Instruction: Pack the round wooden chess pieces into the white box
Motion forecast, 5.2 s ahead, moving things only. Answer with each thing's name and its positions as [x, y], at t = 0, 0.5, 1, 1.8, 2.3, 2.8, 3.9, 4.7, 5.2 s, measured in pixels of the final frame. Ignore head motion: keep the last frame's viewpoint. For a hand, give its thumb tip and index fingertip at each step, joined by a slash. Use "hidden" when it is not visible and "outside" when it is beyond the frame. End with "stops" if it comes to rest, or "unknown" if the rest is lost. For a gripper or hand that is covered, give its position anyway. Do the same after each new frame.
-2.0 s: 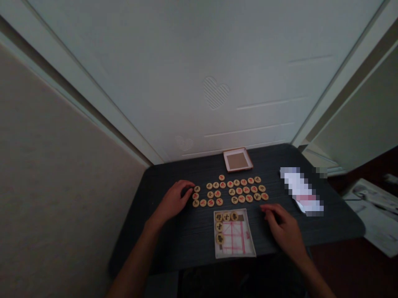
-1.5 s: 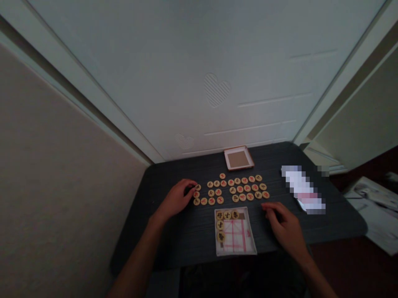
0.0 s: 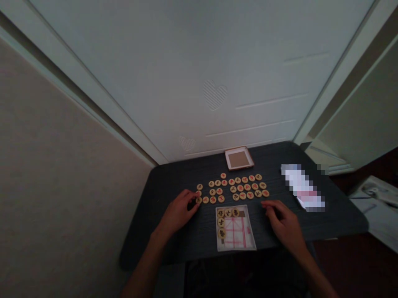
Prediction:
round wooden chess piece: [198, 199] [198, 202] [198, 210] [222, 243] [222, 244] [222, 245] [222, 245] stops
left hand: [200, 203]/[201, 198] [199, 208]/[199, 204] [199, 213]/[198, 212] [222, 247]/[222, 242] [222, 250]/[227, 248] [221, 259]/[228, 243] [219, 240]/[218, 242] [219, 236]/[219, 235] [217, 232]/[217, 233]
right hand: [268, 207]/[262, 205] [268, 207]/[262, 205] [268, 207]/[262, 204] [268, 207]/[263, 205] [269, 207]/[263, 205] [268, 208]/[262, 205] [229, 237]/[226, 236] [230, 239]/[225, 238] [234, 237]/[229, 237]

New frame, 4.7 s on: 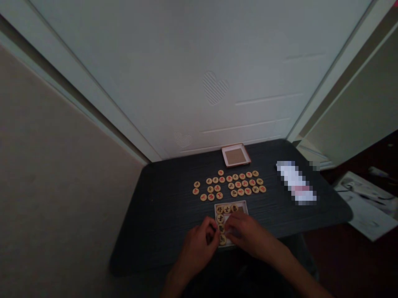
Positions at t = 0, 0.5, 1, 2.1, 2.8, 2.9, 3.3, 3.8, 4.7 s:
round wooden chess piece: [231, 185] [231, 185] [231, 185] [231, 184] [233, 193] [234, 197] [241, 209] [246, 207] [251, 206]
left hand: [218, 232]/[219, 231] [217, 229]/[217, 230] [224, 232]/[217, 225] [233, 185]/[232, 185] [234, 198]/[235, 191] [235, 203]/[237, 194] [241, 215]/[246, 210] [236, 217]/[240, 207] [229, 214]/[230, 202]
right hand: [229, 235]/[225, 234] [234, 233]/[229, 233] [241, 229]/[232, 231] [267, 201]/[261, 201] [268, 200]/[262, 199] [267, 200]/[261, 200] [246, 213]/[244, 205] [247, 210]/[244, 202] [250, 208]/[247, 205]

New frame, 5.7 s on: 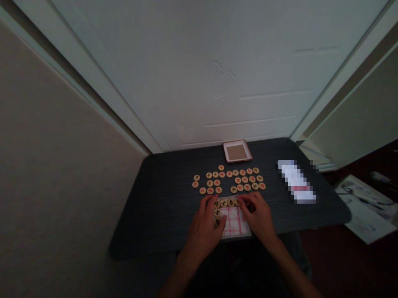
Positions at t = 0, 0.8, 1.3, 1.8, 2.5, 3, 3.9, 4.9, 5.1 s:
round wooden chess piece: [209, 175] [209, 175] [209, 175] [209, 175] [209, 175] [209, 174] [210, 174] [238, 210] [240, 210]
left hand: [221, 216]/[219, 197] [216, 207]/[213, 192] [201, 193]/[201, 187] [197, 194]/[197, 191] [199, 184]/[198, 180] [213, 180]/[217, 176] [211, 177]/[213, 175] [240, 214]/[244, 213] [242, 213]/[245, 210]
right hand: [241, 201]/[239, 199] [243, 201]/[240, 199] [246, 200]/[242, 199] [243, 202]/[240, 199] [244, 202]/[240, 201] [245, 202]/[241, 201] [245, 203]/[240, 202] [253, 198]/[249, 197] [253, 198]/[249, 197]

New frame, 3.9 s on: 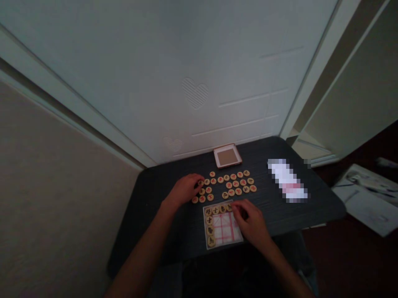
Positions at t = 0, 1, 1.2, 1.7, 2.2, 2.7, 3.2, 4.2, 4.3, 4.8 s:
round wooden chess piece: [201, 182] [227, 216] [230, 216] stops
round wooden chess piece: [207, 181] [207, 181] [207, 181] [207, 181] [207, 181] [207, 181] [207, 181] [205, 178] [204, 178] [225, 203]
left hand: [202, 185]/[205, 183] [229, 221]/[234, 219] [231, 220]/[235, 216] [230, 225]/[231, 217] [231, 221]/[231, 219] [212, 205]/[212, 202] [195, 191]/[196, 189] [206, 181]/[206, 178] [206, 181]/[206, 179] [225, 205]/[226, 201]
right hand: [234, 208]/[231, 208] [242, 203]/[239, 202] [242, 203]/[239, 202] [241, 203]/[239, 202] [240, 205]/[237, 203] [238, 205]/[235, 204] [238, 206]/[235, 205] [237, 206]/[234, 205] [237, 206]/[234, 205] [234, 210]/[232, 206]

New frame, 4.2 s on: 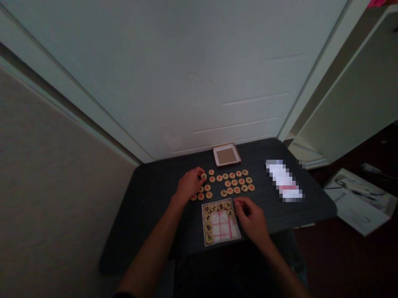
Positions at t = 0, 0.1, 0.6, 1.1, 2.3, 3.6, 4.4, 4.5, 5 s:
round wooden chess piece: [204, 176] [203, 176] [224, 201] [233, 205] [217, 224] [216, 229] [217, 235] stops
left hand: [205, 179]/[205, 176] [205, 179]/[205, 177] [225, 202]/[225, 199] [215, 207]/[218, 201] [206, 236]/[212, 232] [211, 248]/[211, 231] [212, 247]/[211, 231] [212, 247]/[211, 231] [213, 251]/[211, 228]
right hand: [236, 204]/[233, 203] [236, 204]/[233, 203] [234, 207]/[231, 204] [234, 207]/[231, 201] [220, 227]/[214, 222] [218, 233]/[211, 231] [218, 233]/[214, 232] [218, 231]/[214, 232] [221, 224]/[216, 224]

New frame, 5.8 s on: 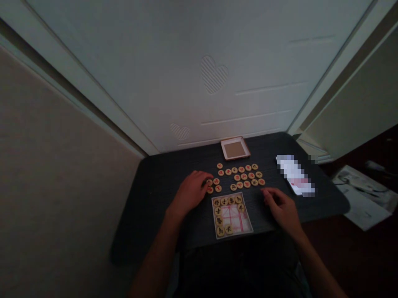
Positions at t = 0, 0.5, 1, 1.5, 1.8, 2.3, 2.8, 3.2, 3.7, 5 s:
round wooden chess piece: [209, 182] [208, 180] [208, 176] [208, 174] [212, 173] [239, 197] [244, 208] [238, 209] [241, 212] [244, 217]
left hand: [209, 184]/[213, 180] [211, 181]/[211, 180] [208, 181]/[209, 177] [209, 179]/[211, 175] [214, 176]/[214, 175] [243, 200]/[244, 197] [245, 214]/[245, 208] [240, 212]/[239, 209] [241, 214]/[244, 212] [243, 224]/[243, 217]
right hand: [265, 193]/[262, 192] [265, 195]/[261, 194] [264, 195]/[260, 194] [263, 195]/[260, 193] [263, 195]/[260, 193] [257, 204]/[253, 198] [247, 212]/[246, 206] [252, 207]/[248, 207] [254, 206]/[251, 206] [256, 208]/[252, 207]

